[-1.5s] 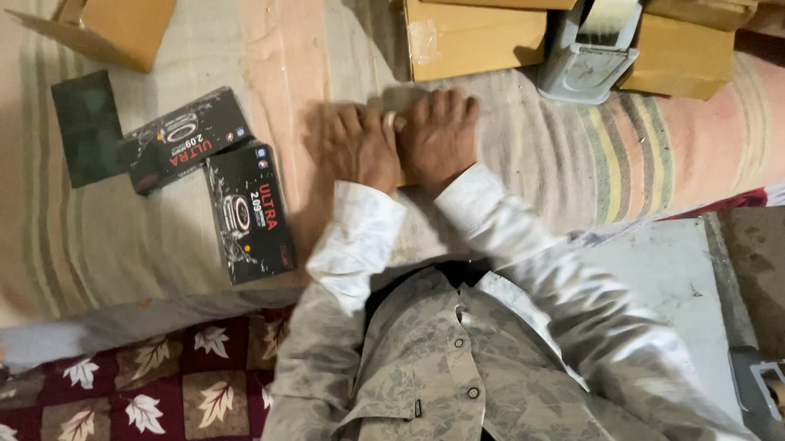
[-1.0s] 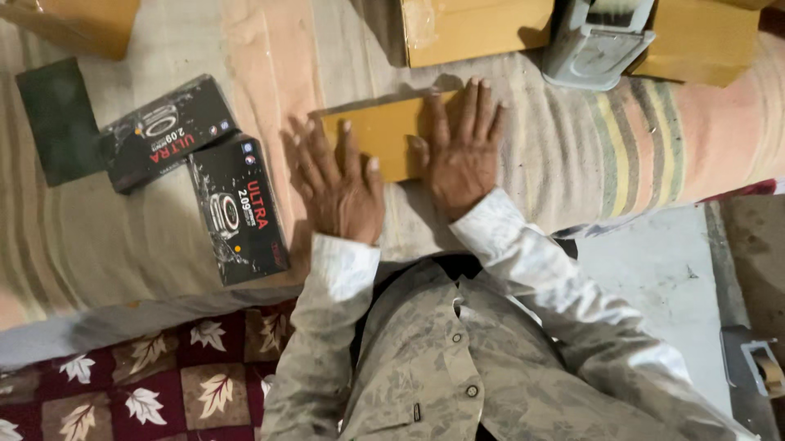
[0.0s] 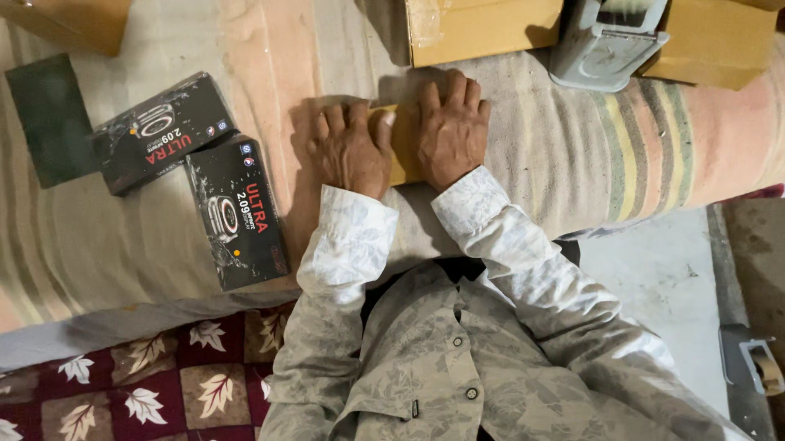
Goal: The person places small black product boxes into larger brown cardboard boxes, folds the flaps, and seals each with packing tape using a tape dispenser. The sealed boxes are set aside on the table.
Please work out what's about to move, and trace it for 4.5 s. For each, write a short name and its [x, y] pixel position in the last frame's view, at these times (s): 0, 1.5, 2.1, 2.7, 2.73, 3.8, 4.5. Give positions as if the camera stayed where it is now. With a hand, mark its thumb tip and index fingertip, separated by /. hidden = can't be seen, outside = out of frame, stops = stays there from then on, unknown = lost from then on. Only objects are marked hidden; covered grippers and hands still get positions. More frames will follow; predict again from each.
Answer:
flat brown cardboard box: [400, 143] [393, 143] [397, 129] [414, 166] [412, 164] [413, 148] [414, 141]
left hand: [389, 116]/[366, 107] [409, 183]/[363, 117] [400, 169]/[365, 125] [385, 188]/[377, 149] [384, 188]/[377, 151] [404, 134]/[370, 102] [393, 125]/[377, 107]
right hand: [417, 106]/[435, 86] [419, 132]/[438, 89] [438, 171]/[434, 123] [446, 213]/[460, 125] [446, 210]/[461, 118] [448, 137]/[469, 93] [432, 122]/[441, 97]

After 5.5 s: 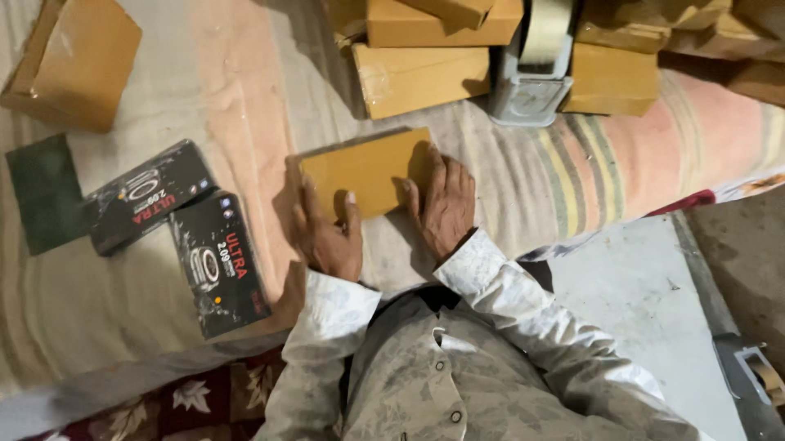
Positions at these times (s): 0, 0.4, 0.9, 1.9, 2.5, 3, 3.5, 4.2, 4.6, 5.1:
flat brown cardboard box: [368, 175] [393, 224] outside hidden hidden hidden hidden hidden hidden hidden
brown cardboard box with taped flaps: [74, 66] [74, 66] [74, 66] [74, 66] [84, 66] [312, 181] [352, 167] [375, 164] [376, 165] [345, 177]
black ULTRA smartwatch box: [150, 196] [150, 196] [150, 196] [150, 196] [150, 196] [150, 196] [175, 164] [210, 193] [343, 151] [356, 167]
left hand: [353, 204]/[307, 185] [339, 205]/[337, 193] [375, 207]/[374, 194] [197, 200]/[191, 191] [73, 93]/[68, 93] [253, 222]/[245, 200] [181, 199]/[146, 131] [290, 217]/[204, 125] [350, 212]/[333, 107] [370, 204]/[376, 171]
right hand: [411, 188]/[435, 150] [456, 225]/[454, 193] outside [383, 228]/[377, 219] [370, 242]/[367, 231] [416, 210]/[422, 192] [411, 142]/[422, 135] [400, 177]/[427, 99] [419, 154]/[437, 111] [422, 144]/[418, 138]

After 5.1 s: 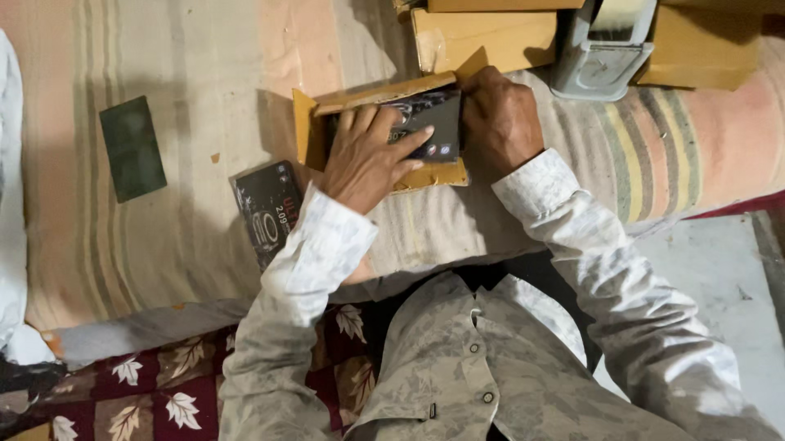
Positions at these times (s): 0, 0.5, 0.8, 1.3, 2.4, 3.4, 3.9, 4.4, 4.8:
brown cardboard box with taped flaps: [390, 135] [396, 134] [406, 134] [410, 132] [405, 133] [404, 150] stops
left hand: [414, 170]/[423, 137] [426, 172]/[415, 147] [398, 208]/[357, 143] [392, 194]/[371, 174] [356, 159]/[341, 95] [569, 146]/[577, 96] [582, 146]/[576, 98] [580, 141]/[577, 103] [583, 136]/[580, 97]
right hand: [472, 107]/[468, 101] [482, 107]/[488, 48] [497, 104]/[481, 72] [475, 97]/[477, 78] [464, 121]/[489, 80] [665, 18]/[713, 1] [638, 12]/outside [615, 69]/[614, 75] [620, 53]/[620, 67]

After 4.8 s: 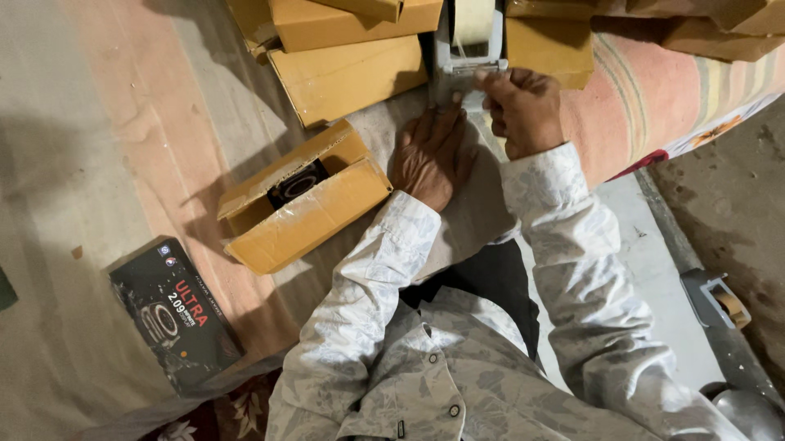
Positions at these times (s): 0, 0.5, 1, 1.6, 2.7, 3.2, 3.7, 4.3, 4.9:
brown cardboard box with taped flaps: [304, 198] [304, 198] [294, 207] [312, 198] [294, 199] [302, 195] [309, 188] [315, 194] [295, 222]
left hand: [471, 151]/[460, 116] [465, 151]/[449, 122] [366, 230]/[321, 192] [324, 229]/[243, 199] [322, 233]/[259, 199] [327, 239]/[258, 199] [289, 170]/[271, 162] [270, 167]/[259, 175] [275, 259]/[259, 255]
right hand: [483, 75]/[487, 88] [466, 106]/[473, 111] [463, 165]/[461, 167] [317, 197]/[259, 133] [304, 199]/[292, 128] [320, 261]/[328, 177] [295, 166]/[306, 136] [309, 150]/[320, 131] [293, 187]/[293, 147]

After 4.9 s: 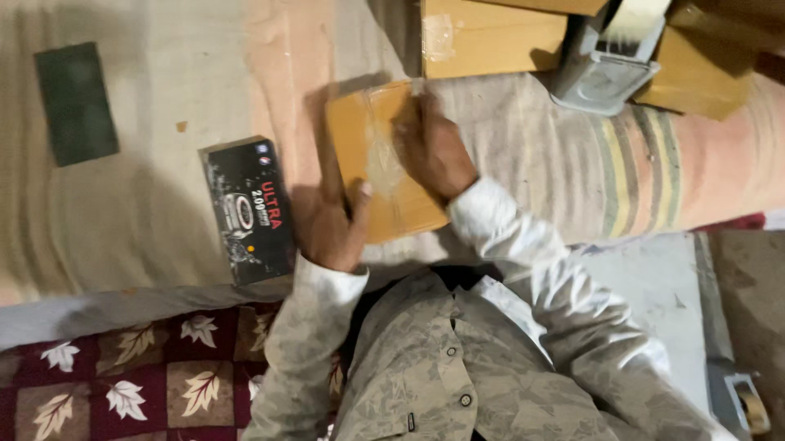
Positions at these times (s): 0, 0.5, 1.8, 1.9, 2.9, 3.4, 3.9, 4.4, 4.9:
brown cardboard box with taped flaps: [388, 162] [400, 147] [386, 116] [387, 120] [419, 185] [425, 152] [416, 158] [490, 191] hidden
left hand: [367, 186]/[348, 180] [413, 191]/[442, 211] [389, 153]/[324, 87] [393, 166]/[326, 86] [366, 215]/[335, 158] [394, 133]/[390, 103] [395, 143]/[338, 108] [423, 196]/[391, 123] [451, 186]/[446, 168]
right hand: [401, 126]/[415, 88] [428, 143]/[463, 95] [395, 178]/[428, 89] [408, 171]/[422, 88] [488, 215]/[486, 184] [393, 113]/[402, 105] [439, 167]/[509, 106] [569, 203]/[606, 146] outside

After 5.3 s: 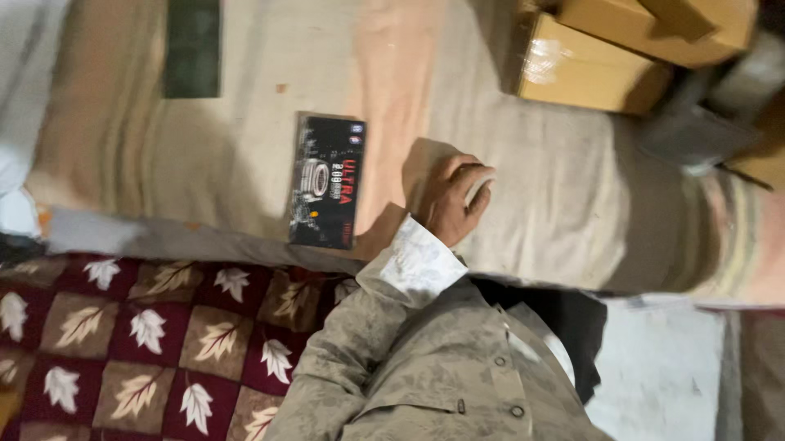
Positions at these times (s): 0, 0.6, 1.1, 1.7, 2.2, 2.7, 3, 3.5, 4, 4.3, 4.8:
black ULTRA smartwatch box: [328, 181] [290, 128] [373, 96] [372, 112] [355, 97] [356, 99] [349, 99] [353, 94] [352, 101] [354, 98] [356, 80]
left hand: [490, 186]/[489, 170] [322, 155]/[274, 114] [398, 124]/[359, 85] [392, 166]/[352, 115] [376, 150]/[345, 114] [373, 145]/[319, 115] [368, 143]/[316, 115] [368, 141]/[319, 112] [367, 147]/[319, 117] [375, 145]/[321, 114] [338, 128]/[312, 102]

